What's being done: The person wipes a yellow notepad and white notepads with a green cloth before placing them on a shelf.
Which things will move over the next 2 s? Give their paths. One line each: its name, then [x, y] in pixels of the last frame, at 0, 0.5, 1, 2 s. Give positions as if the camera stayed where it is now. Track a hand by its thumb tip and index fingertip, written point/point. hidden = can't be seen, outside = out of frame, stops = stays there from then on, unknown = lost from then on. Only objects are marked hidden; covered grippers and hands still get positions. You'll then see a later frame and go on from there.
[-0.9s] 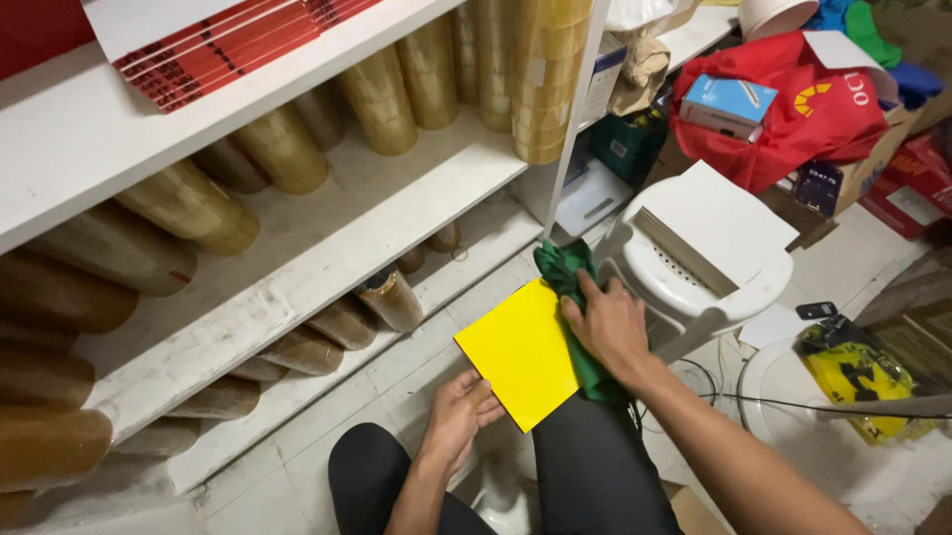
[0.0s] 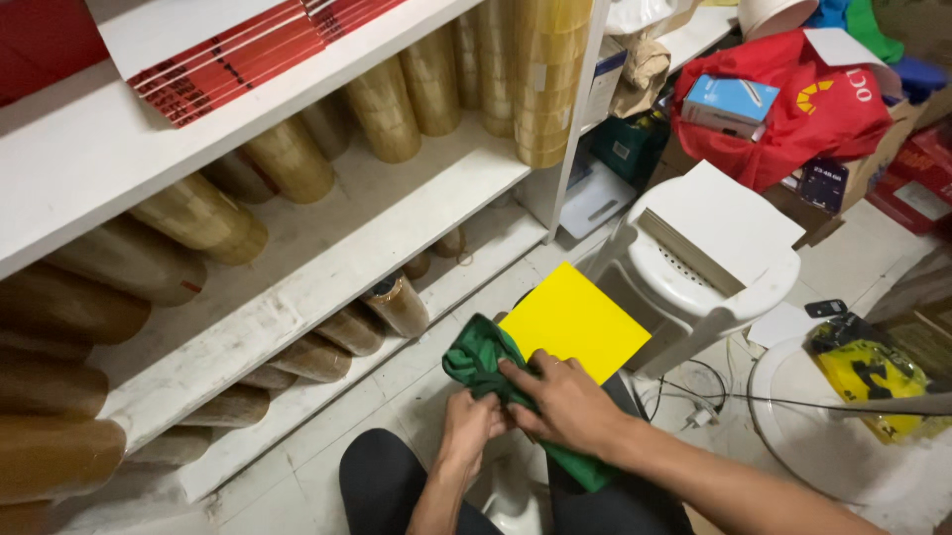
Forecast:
green cloth: [497, 374] [535, 324] [579, 297] [507, 357]
right hand: [516, 402]/[504, 361] [547, 362]/[537, 327] [574, 309]/[574, 279] [524, 382]/[516, 339]

